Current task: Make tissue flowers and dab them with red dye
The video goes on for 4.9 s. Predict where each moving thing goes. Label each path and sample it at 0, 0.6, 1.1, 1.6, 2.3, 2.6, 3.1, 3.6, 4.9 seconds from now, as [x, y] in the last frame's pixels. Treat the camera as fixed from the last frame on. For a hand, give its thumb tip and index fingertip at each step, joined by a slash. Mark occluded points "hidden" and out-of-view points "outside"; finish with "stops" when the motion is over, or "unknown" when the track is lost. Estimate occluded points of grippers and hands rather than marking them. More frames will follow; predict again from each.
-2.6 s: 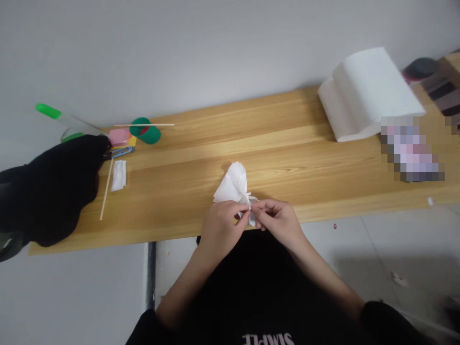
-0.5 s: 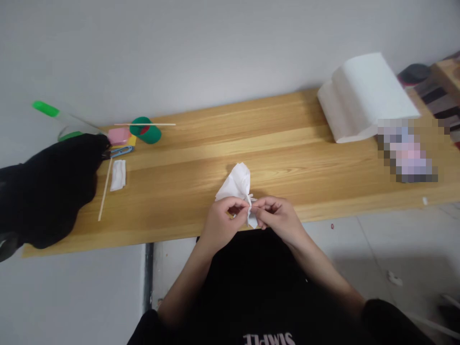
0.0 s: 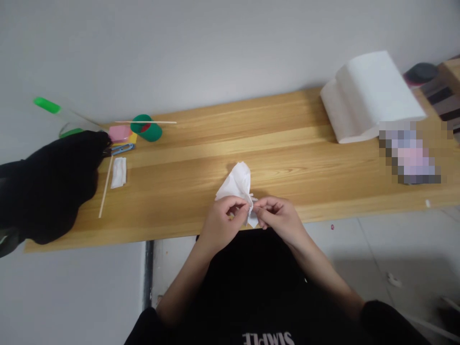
white tissue tied into a flower shape: [239, 189] [239, 189] [239, 189] [239, 189] [241, 191] [241, 189] [241, 189] [240, 192] [230, 191]
left hand: [246, 207]/[250, 209] [246, 210]/[251, 212] [249, 207]/[252, 211] [250, 210]/[254, 212] [238, 204]/[241, 207] [240, 205]/[249, 199] [243, 212]/[249, 220] [228, 203]/[235, 210] [221, 199]/[219, 195]
right hand: [252, 209]/[251, 211] [252, 210]/[252, 213] [253, 211]/[253, 214] [253, 210]/[254, 214] [259, 212]/[259, 215] [260, 212]/[260, 214] [259, 213]/[261, 216] [261, 209]/[263, 213] [242, 195]/[236, 184]

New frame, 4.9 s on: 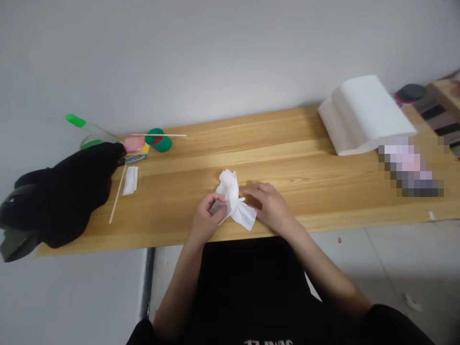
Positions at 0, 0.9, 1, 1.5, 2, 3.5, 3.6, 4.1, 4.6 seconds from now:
white tissue tied into a flower shape: [234, 199] [250, 204] [253, 202] [251, 203] [250, 203] [248, 199] stops
left hand: [226, 207]/[224, 203] [249, 209]/[247, 199] [251, 208]/[250, 199] [245, 206]/[247, 198] [233, 201]/[237, 195] [265, 220]/[269, 203] [261, 215]/[266, 210] [262, 218]/[266, 214] [260, 217]/[266, 219]
right hand: [246, 203]/[240, 193] [267, 195]/[268, 189] [278, 193]/[278, 188] [272, 201]/[275, 207] [273, 198]/[273, 211] [271, 211]/[272, 221] [269, 212]/[269, 222] [267, 213]/[265, 226] [267, 212]/[269, 221]

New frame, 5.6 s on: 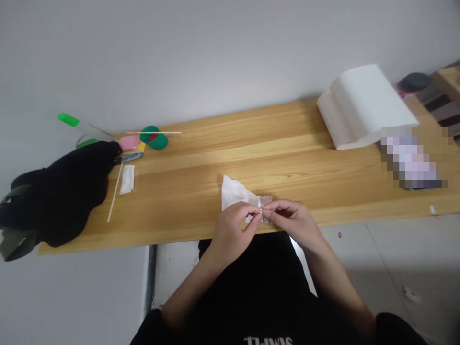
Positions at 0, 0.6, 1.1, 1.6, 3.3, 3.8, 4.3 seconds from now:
white tissue tied into a flower shape: [242, 196] [242, 197] [243, 195] [244, 196] [252, 199] [213, 181] [200, 194]
thick stack of white tissues: [371, 102] [371, 102] [371, 102] [371, 102] [377, 96] [362, 133] [254, 207]
left hand: [259, 214]/[262, 216] [258, 215]/[263, 216] [260, 214]/[264, 216] [260, 215]/[266, 216] [259, 219]/[267, 205] [237, 196]/[237, 179] [262, 199]/[235, 170]
right hand: [264, 213]/[262, 213] [263, 214]/[262, 213] [264, 212]/[262, 213] [263, 215]/[262, 214] [350, 125]/[401, 90] [333, 163]/[324, 146] [274, 211]/[265, 190]

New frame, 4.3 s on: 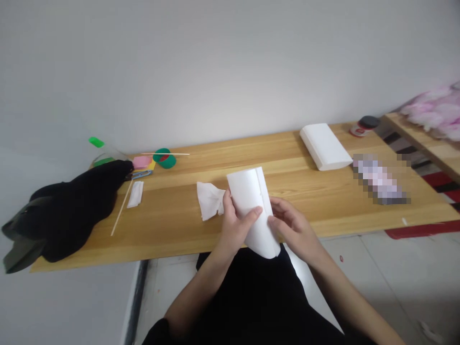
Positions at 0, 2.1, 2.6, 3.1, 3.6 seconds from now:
thick stack of white tissues: [252, 210] [257, 224] [238, 245] [322, 172] [333, 133]
left hand: [259, 207]/[236, 185] [258, 207]/[242, 198] [227, 205]/[251, 203] [257, 208]/[254, 187] [242, 211]/[246, 197]

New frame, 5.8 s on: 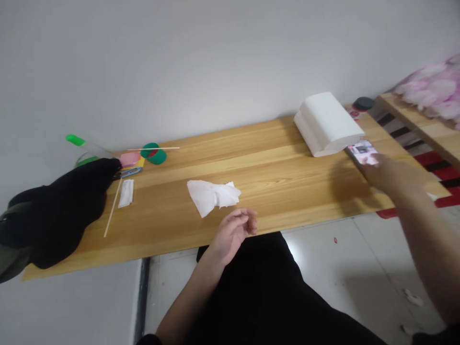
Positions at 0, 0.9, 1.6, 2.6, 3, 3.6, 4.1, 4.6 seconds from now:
white tissue tied into a flower shape: [213, 196] [215, 192] [165, 186] [159, 186] stops
single white tissue sheet: hidden [262, 235] [262, 235] [251, 227] [251, 210] [252, 226] [247, 203] [252, 212]
left hand: [248, 216]/[255, 215] [229, 205]/[225, 194] [158, 196]/[159, 186] [246, 216]/[240, 209] [221, 191]/[233, 196] [244, 220]/[241, 226] [225, 196]/[224, 201] [215, 206]/[215, 210]
right hand: [360, 163]/[364, 162] [255, 206]/[251, 190] [253, 205]/[248, 192] [254, 213]/[253, 209] [259, 204]/[262, 204] [260, 223]/[259, 221] [266, 200]/[265, 203] [275, 201]/[278, 204]

